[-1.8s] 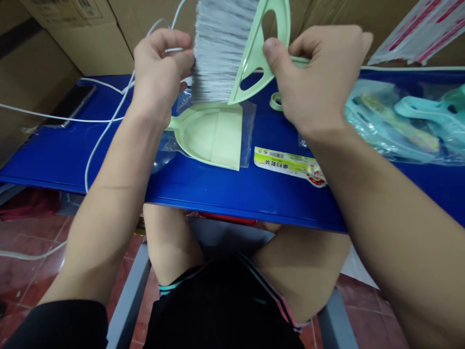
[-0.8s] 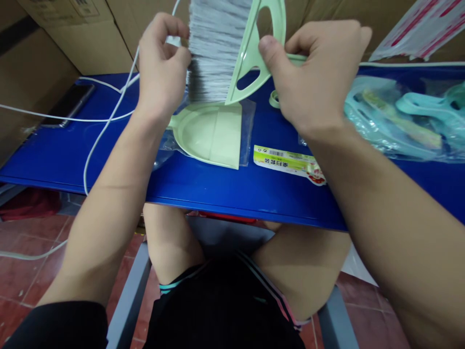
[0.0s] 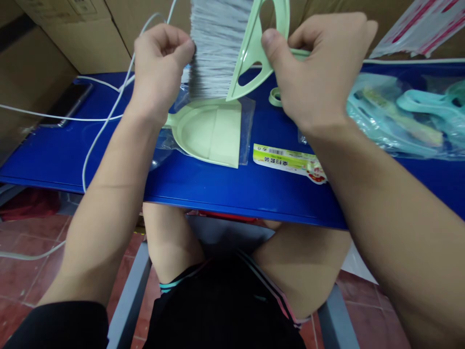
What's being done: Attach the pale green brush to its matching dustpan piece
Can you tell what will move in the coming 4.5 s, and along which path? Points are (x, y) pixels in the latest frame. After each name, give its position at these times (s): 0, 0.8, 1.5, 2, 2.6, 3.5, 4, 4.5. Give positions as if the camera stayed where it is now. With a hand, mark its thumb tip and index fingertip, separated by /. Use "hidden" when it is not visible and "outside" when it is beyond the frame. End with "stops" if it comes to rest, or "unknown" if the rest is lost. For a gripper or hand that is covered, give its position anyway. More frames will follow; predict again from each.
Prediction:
pale green hand brush with grey bristles: (246, 44) (245, 42) (247, 40) (245, 41) (230, 46) (246, 29) (243, 33) (234, 44)
left hand: (188, 51)/(190, 54) (183, 53)/(183, 62) (188, 51)/(188, 50) (188, 53)/(188, 44) (186, 53)/(199, 44) unknown
right hand: (264, 37)/(296, 65) (261, 40)/(293, 65) (263, 35)/(294, 65) (261, 37)/(293, 65) (249, 32)/(281, 67) (272, 4)/(303, 55) (265, 16)/(300, 58) (252, 27)/(284, 68)

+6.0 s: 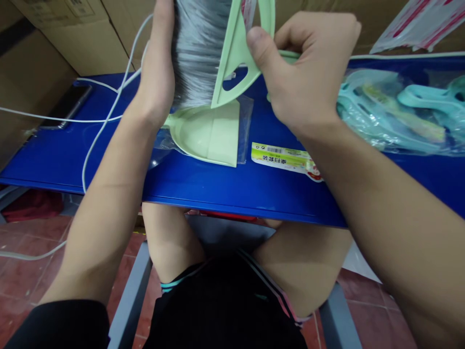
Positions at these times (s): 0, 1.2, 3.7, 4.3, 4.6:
pale green hand brush with grey bristles: (228, 45) (226, 47) (222, 26) (218, 31) (217, 32)
left hand: outside (175, 8)/(194, 30) outside outside outside
right hand: (250, 25)/(281, 67) (243, 36)/(275, 71) (232, 53)/(280, 54) (233, 55)/(275, 61) (235, 55)/(276, 62)

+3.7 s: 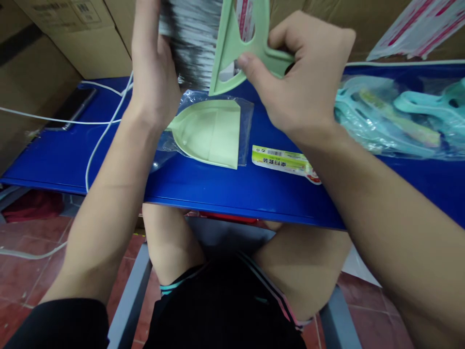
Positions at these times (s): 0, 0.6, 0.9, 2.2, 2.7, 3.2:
pale green hand brush with grey bristles: (224, 35) (220, 40) (219, 41) (219, 47) stops
right hand: (233, 60)/(279, 62) (235, 62)/(275, 68) (236, 62)/(275, 69) (235, 72)/(274, 70) stops

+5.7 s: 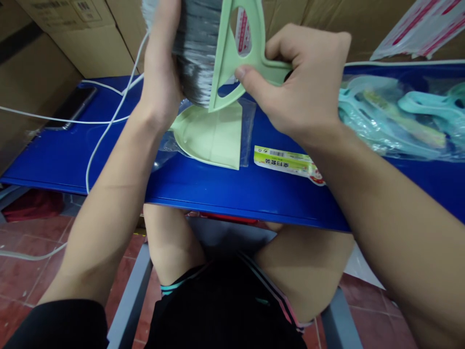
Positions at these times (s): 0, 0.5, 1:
pale green hand brush with grey bristles: (221, 51) (223, 52) (269, 6)
right hand: (238, 78)/(275, 74) (235, 71)/(271, 77) (275, 38)/(304, 47)

